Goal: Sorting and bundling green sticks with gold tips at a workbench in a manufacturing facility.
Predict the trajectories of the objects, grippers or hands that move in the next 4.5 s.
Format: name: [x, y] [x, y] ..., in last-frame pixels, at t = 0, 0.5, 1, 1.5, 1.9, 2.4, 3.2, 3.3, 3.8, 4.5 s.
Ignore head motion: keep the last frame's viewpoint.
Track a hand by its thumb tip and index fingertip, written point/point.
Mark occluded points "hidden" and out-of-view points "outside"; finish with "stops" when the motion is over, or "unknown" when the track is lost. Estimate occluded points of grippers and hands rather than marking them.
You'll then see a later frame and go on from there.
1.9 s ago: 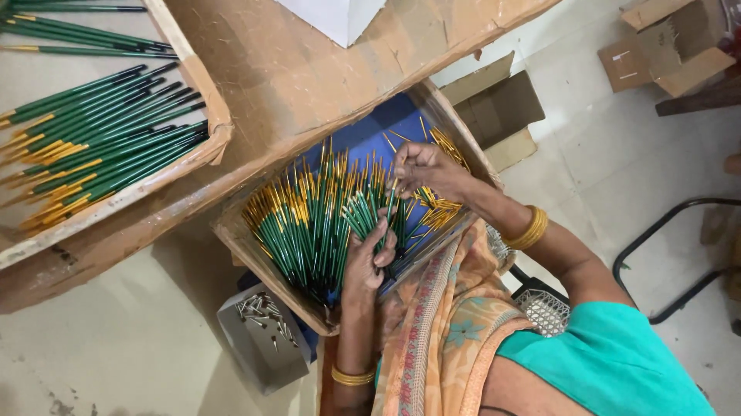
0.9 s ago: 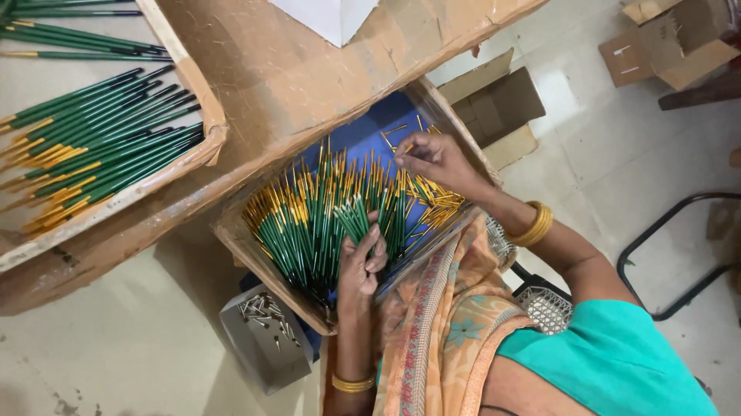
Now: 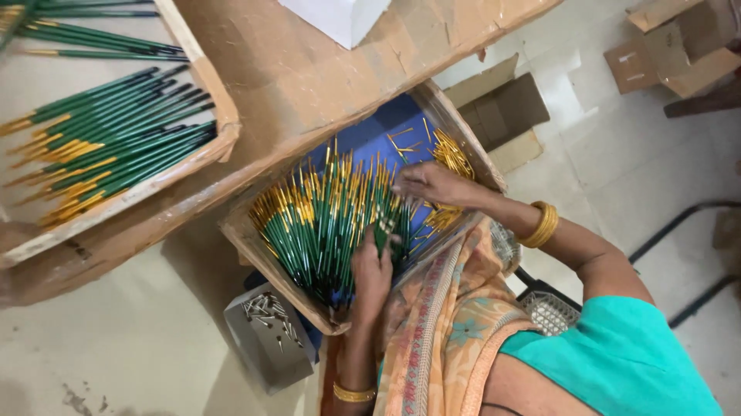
handful of bare green brush handles: [383, 231] [356, 236] [364, 232] [384, 240] [359, 242] [365, 228] [352, 236] [357, 231] [369, 240] [364, 233]
left hand: [386, 239]/[381, 223] [376, 240]/[374, 228] [381, 235]/[390, 224] [384, 249]/[379, 232] [371, 251]/[370, 235] [382, 237]/[390, 223] [373, 244]/[372, 227] [376, 241]/[381, 224] [375, 244]/[374, 231] [383, 239]/[391, 222]
right hand: [397, 188]/[397, 192] [407, 146]/[404, 137] [401, 172]/[401, 175] [404, 192]/[406, 198] [416, 154]/[401, 143] [404, 180]/[404, 183] [394, 166]/[395, 163] [394, 174]/[393, 177] [407, 181]/[410, 179] [400, 178]/[400, 179]

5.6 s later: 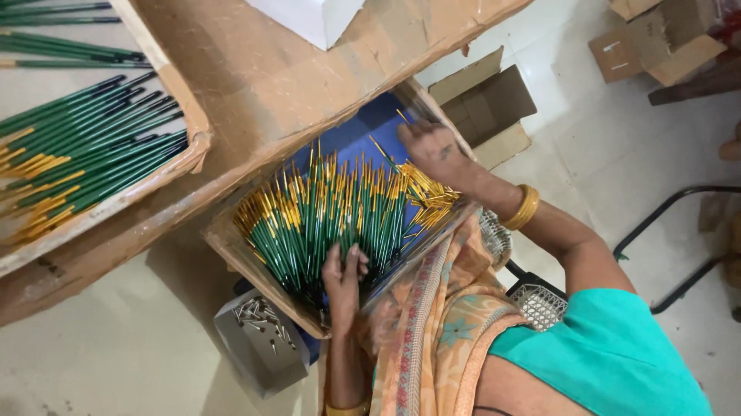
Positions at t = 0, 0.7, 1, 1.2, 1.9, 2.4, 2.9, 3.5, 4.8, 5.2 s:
large bundle of green gold-tipped brushes: [315, 224] [315, 224] [315, 224] [315, 224] [315, 224] [315, 224] [315, 224] [315, 224] [323, 210] [344, 207]
handful of bare green brush handles: [346, 243] [371, 229] [357, 248] [351, 241] [359, 234] [361, 241] [352, 243] [371, 222] hidden hidden
left hand: [357, 248]/[356, 236] [384, 227]/[385, 217] [366, 247]/[365, 235] [361, 243]/[358, 226] [369, 239]/[374, 227] [361, 247]/[362, 236] [358, 248]/[352, 230] [364, 235]/[372, 220] [343, 207]/[302, 186] [358, 225]/[327, 199]
right hand: [412, 146]/[408, 134] [387, 190]/[388, 194] [400, 131]/[402, 127] [388, 137]/[388, 133] [381, 182]/[382, 186] [406, 164]/[415, 166] [407, 147]/[405, 141] [378, 179]/[377, 184] [320, 195]/[343, 174] [354, 211]/[356, 202]

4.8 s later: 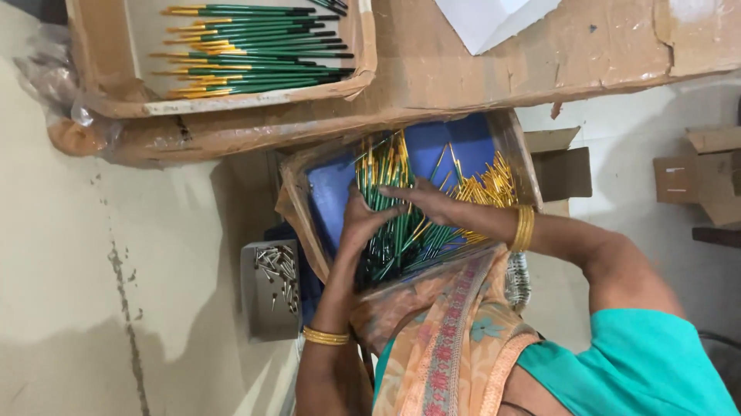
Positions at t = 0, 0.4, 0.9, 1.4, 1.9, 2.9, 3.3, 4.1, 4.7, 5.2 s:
large bundle of green gold-tipped brushes: [384, 206] [404, 211] [447, 179] [404, 167] [409, 202] [407, 203] [404, 201] [404, 186] [412, 199] [415, 198]
left hand: [404, 209]/[372, 178] [414, 229]/[391, 197] [445, 215]/[412, 159] [417, 195]/[388, 164] [421, 225]/[397, 195] [407, 228]/[400, 214] [407, 228]/[397, 211] [410, 206]/[403, 189] [423, 214]/[393, 175] [422, 215]/[398, 175]
right hand: [387, 192]/[404, 184] [407, 219]/[405, 213] [430, 212]/[433, 183] [406, 197]/[412, 157] [421, 207]/[412, 192] [414, 222]/[413, 201] [416, 225]/[416, 199] [419, 204]/[417, 174] [426, 216]/[416, 169] [422, 214]/[410, 172]

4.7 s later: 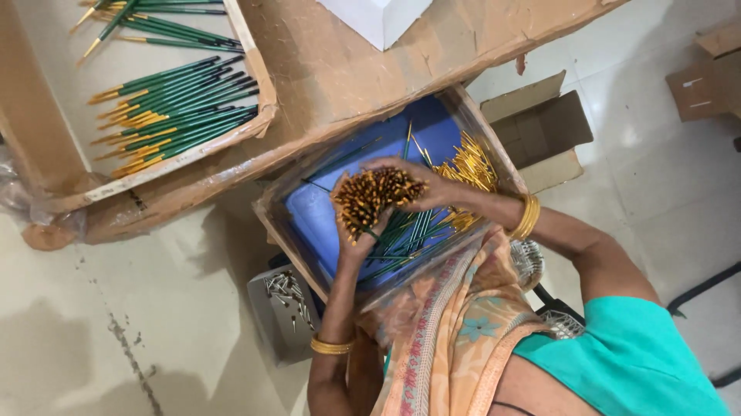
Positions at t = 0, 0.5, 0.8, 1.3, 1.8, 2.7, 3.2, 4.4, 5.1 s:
large bundle of green gold-tipped brushes: [373, 196] [383, 192] [364, 187] [365, 184] [343, 180] [146, 3] [157, 22] [115, 88] [115, 88]
left hand: [392, 207]/[352, 176] [392, 207]/[360, 173] [385, 205]/[359, 182] [382, 201]/[370, 187] [371, 200]/[357, 186] [175, 14]/outside [162, 18]/[161, 14] [274, 357]/[265, 329] [338, 343]/[344, 351]
right hand: [394, 208]/[371, 165] [400, 203]/[379, 165] [390, 205]/[375, 172] [383, 201]/[365, 151] [380, 196]/[371, 154] unknown

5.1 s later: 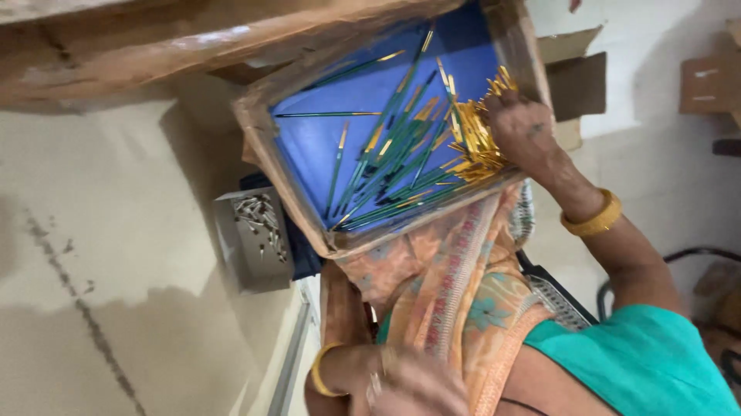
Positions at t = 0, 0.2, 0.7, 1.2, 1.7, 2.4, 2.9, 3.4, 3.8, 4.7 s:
small bunch of green gold-tipped brushes: [394, 156] [394, 156] [394, 156] [394, 156] [394, 156] [394, 156] [394, 156] [394, 156] [394, 156] [386, 170]
single green brush handle: hidden hidden hidden hidden hidden hidden hidden [418, 174] [431, 184] hidden
left hand: [367, 343]/[371, 351] [402, 386]/[404, 398] unknown
right hand: [497, 112]/[493, 108] [499, 117]/[502, 116] [500, 115]/[503, 103] [510, 120]/[515, 113] [508, 122]/[510, 116] [503, 124]/[507, 119] [506, 122]/[507, 113] [455, 140]/[450, 140] [453, 150]/[450, 153] [442, 94]/[413, 83]

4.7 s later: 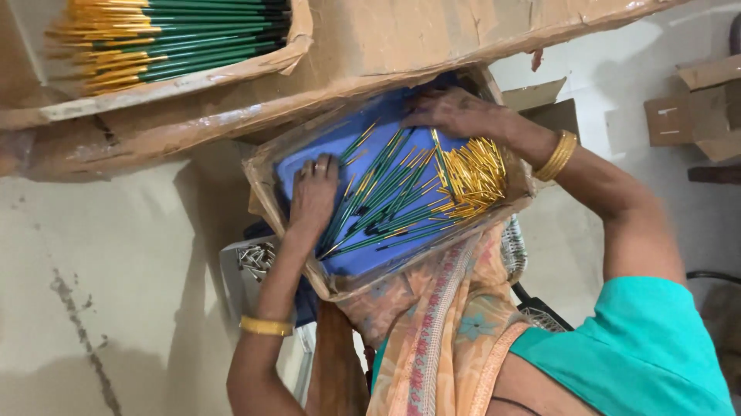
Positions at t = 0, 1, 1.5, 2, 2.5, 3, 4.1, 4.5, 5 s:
small bunch of green gold-tipped brushes: [380, 199] [386, 201] [382, 205] [347, 193] [342, 191] [382, 178] [419, 198] [398, 194] [384, 198]
left hand: [339, 183]/[335, 159] [389, 244]/[358, 186] [372, 205]/[371, 199] [351, 210]/[343, 197] [353, 208]/[349, 203] [394, 187]/[387, 173] [434, 193]/[431, 186] [415, 198]/[413, 187] [401, 198]/[397, 188]
right hand: [425, 128]/[398, 120] [406, 190]/[401, 183] [440, 196]/[444, 185] [420, 188]/[413, 180] [407, 174]/[401, 165] [409, 175]/[406, 143] [393, 147]/[387, 164] [409, 183]/[407, 152] [427, 161]/[414, 159]

